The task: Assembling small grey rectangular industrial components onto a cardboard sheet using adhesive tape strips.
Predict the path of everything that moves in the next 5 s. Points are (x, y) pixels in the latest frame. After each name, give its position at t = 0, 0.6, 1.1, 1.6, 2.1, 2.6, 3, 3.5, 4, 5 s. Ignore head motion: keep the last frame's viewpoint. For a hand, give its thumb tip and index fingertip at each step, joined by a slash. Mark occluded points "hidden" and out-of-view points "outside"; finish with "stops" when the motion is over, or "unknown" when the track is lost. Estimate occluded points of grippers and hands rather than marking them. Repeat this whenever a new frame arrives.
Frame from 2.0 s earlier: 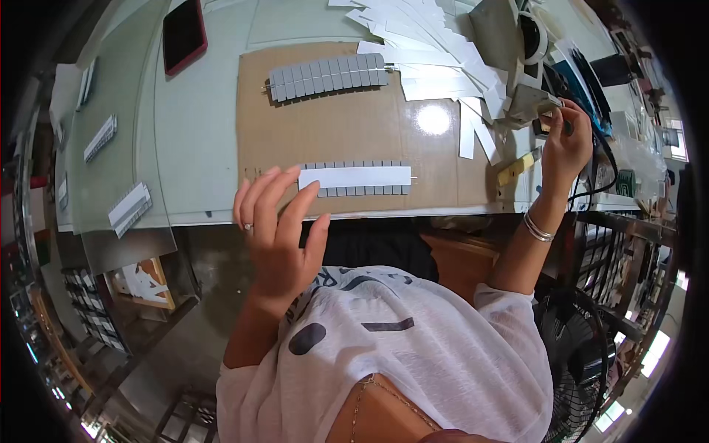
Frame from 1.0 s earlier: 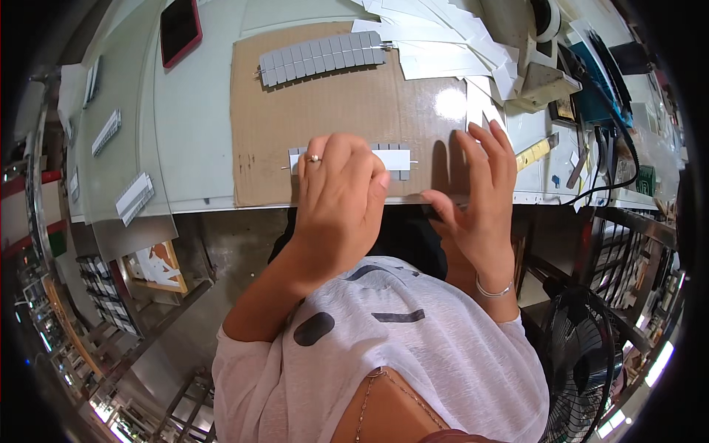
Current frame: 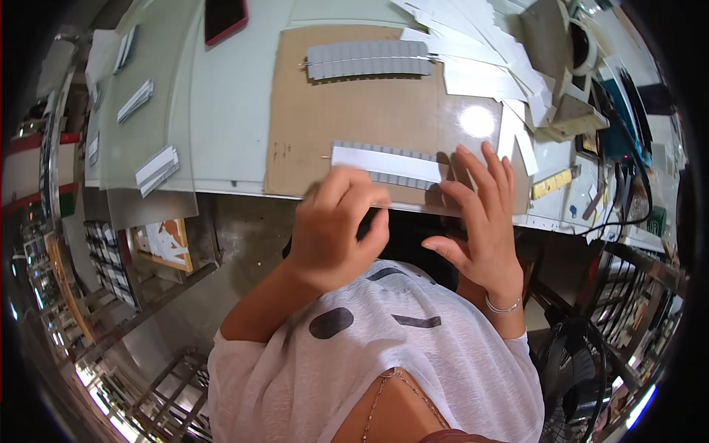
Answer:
grey segmented strip with white paper backing: (385, 166) (266, 182) (155, 166) stops
grey segmented strip on a wire: (369, 58) (369, 58) (369, 58) (370, 65) (366, 63) (367, 67) (374, 106) (383, 154) (380, 150) (386, 160)
left hand: (372, 211)/(379, 201) (238, 194)/(247, 189) (114, 197)/(101, 199) (282, 91)/(279, 84) (297, 77)/(300, 71) (294, 81)/(291, 78) (300, 113)/(297, 109) (329, 178)/(337, 161) (358, 202)/(368, 180) (403, 207)/(413, 184)
right hand: (424, 242)/(444, 180) (380, 245)/(381, 179) (427, 153)/(421, 113) (448, 72)/(439, 61) (439, 82)/(445, 70) (436, 78)/(442, 69) (454, 122)/(458, 111) (484, 133)/(487, 102) (467, 223)/(481, 192) (450, 227)/(448, 222)

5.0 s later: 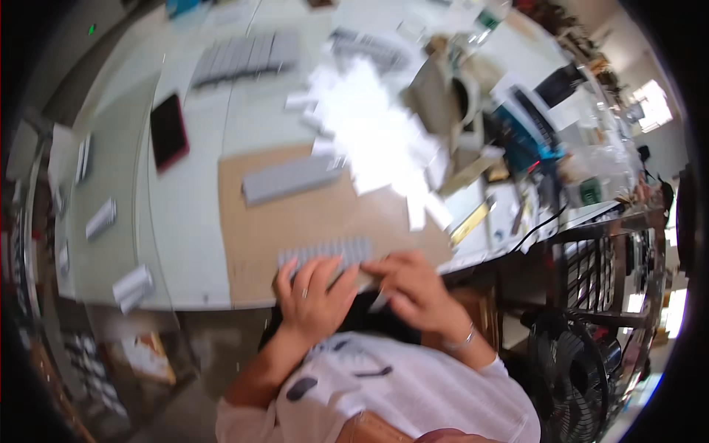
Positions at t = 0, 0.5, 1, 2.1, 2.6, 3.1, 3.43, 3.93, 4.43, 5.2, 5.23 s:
white paper strip: (380, 300) (377, 298) (400, 288) (370, 315) (363, 313) (369, 312) (367, 313) (374, 315) (389, 309) (371, 308) (367, 311)
left hand: (348, 289)/(351, 270) (343, 288)/(340, 271) (349, 292)/(354, 276) (307, 298)/(310, 289) (336, 289)/(341, 285) (335, 291)/(340, 283) (332, 290)/(344, 279) (340, 290)/(345, 284) (354, 287)/(368, 276) (289, 298)/(287, 286) (290, 297)/(287, 284)
right hand: (391, 294)/(387, 290) (380, 291)/(376, 286) (425, 286)/(420, 283) (387, 311)/(386, 306) (374, 312)/(374, 306) (375, 312)/(374, 306) (377, 310)/(378, 304) (388, 311)/(388, 306) (403, 305)/(402, 300) (415, 305)/(414, 299) (412, 305)/(411, 299)

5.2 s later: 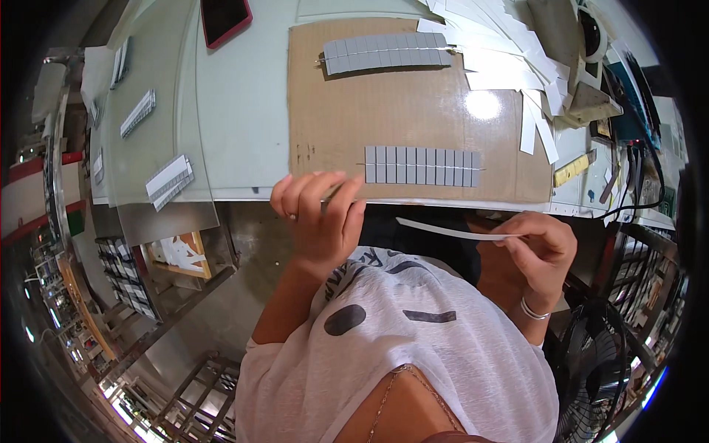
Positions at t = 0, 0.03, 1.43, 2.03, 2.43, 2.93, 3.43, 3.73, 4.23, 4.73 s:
white paper strip: (454, 233) (449, 234) (540, 123) (525, 107) (537, 113) (532, 114) (526, 117) (525, 116) (531, 124) (535, 123)
left hand: (357, 200)/(358, 186) (358, 199)/(358, 183) (357, 196)/(354, 190) (354, 193)/(351, 187) (349, 193)/(349, 187) (345, 194)/(344, 190) (342, 199)/(342, 195) (341, 200)/(342, 197) (345, 198)/(348, 197) (361, 200)/(357, 198)
right hand: (504, 243)/(506, 235) (501, 242)/(502, 234) (563, 161)/(553, 144) (563, 162)/(553, 147) (562, 165)/(554, 151) (558, 168)/(552, 156) (557, 170)/(549, 159) (555, 170)/(549, 159) (556, 169)/(550, 160) (559, 173)/(554, 165)

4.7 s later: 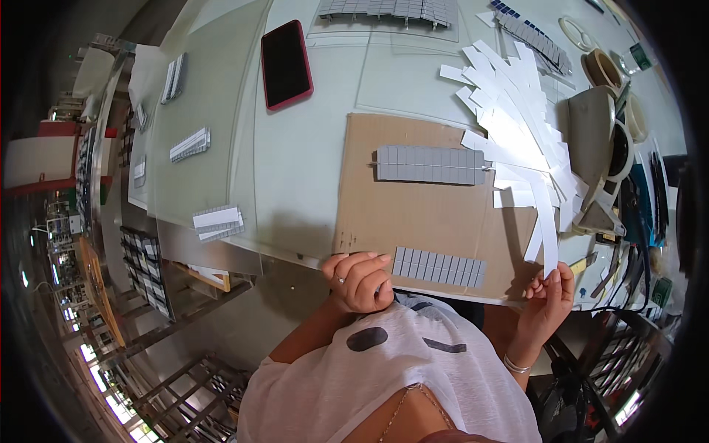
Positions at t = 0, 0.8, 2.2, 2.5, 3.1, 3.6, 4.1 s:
white paper strip: (547, 225) (547, 228) (551, 222) (553, 224) (564, 228) (567, 236) (538, 239)
left hand: (386, 277)/(383, 275) (387, 280)/(382, 278) (381, 269)/(379, 268) (377, 270)/(376, 266) (378, 267)/(378, 265) (382, 243)/(385, 241) (456, 187)/(474, 155)
right hand: (557, 272)/(554, 264) (557, 272)/(554, 265) (559, 273)/(557, 260) (558, 277)/(558, 263) (560, 279)/(559, 268) (560, 285)/(557, 275) (545, 287)/(544, 282)

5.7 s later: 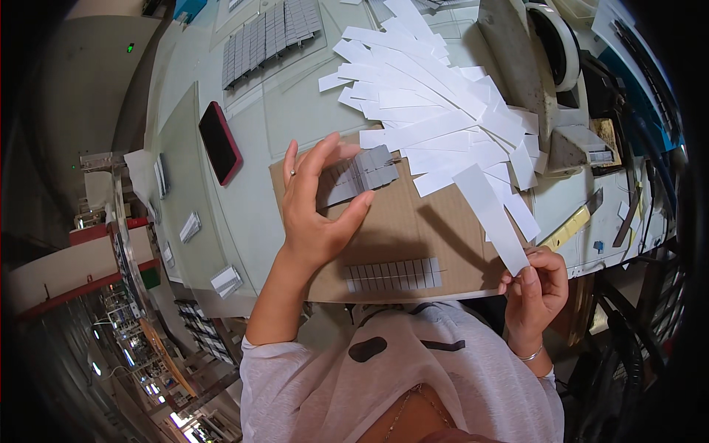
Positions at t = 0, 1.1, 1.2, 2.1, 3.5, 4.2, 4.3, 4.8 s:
white paper strip: hidden (495, 215) (495, 214) (535, 176) (522, 187) (525, 171) (558, 163) (559, 152)
left hand: (364, 195)/(337, 134) (352, 197)/(306, 136) (356, 197)/(312, 137) outside (357, 294)/(346, 271) (354, 292)/(340, 270) (356, 289)/(341, 270) (297, 299)/(285, 294)

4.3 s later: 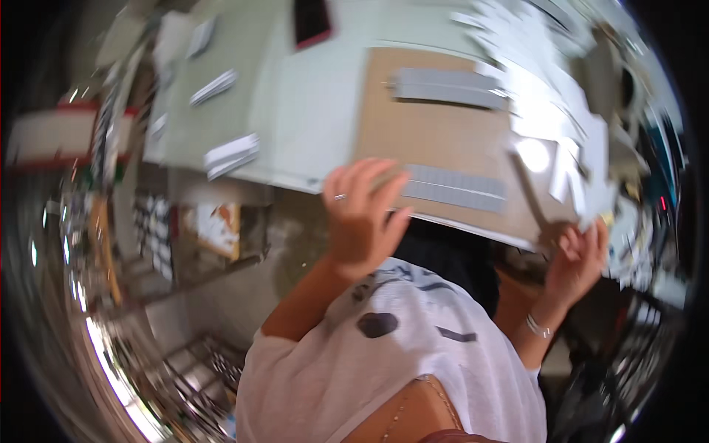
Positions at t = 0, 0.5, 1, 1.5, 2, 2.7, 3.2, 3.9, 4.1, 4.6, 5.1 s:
grey segmented strip with white paper backing: (230, 152) (230, 152) (225, 161) (231, 160) (227, 167) (230, 166) (229, 168) (220, 191) (242, 205) (361, 218) (402, 228)
white paper strip: (596, 172) (595, 167) (593, 166) (585, 165) (587, 167) (586, 170) (584, 172) (584, 169) (576, 154) hidden hidden
left hand: (398, 214)/(399, 182) (323, 203)/(317, 188) (226, 174)/(224, 147) (224, 175)/(230, 145) (223, 179)/(226, 150) (222, 180)/(226, 157) (223, 179)/(225, 168) (218, 207)/(221, 196) (245, 219)/(245, 210) (349, 245)/(354, 237) (379, 255)/(383, 251)
right hand: (589, 225)/(589, 211) (599, 214)/(597, 204) (601, 208)/(599, 200) (599, 206)/(597, 201) (597, 208)/(596, 202) (596, 212)/(595, 202) (595, 213)/(594, 203) (598, 209)/(597, 200) (597, 201)/(603, 188) (356, 197)/(349, 178) (392, 199)/(382, 192)

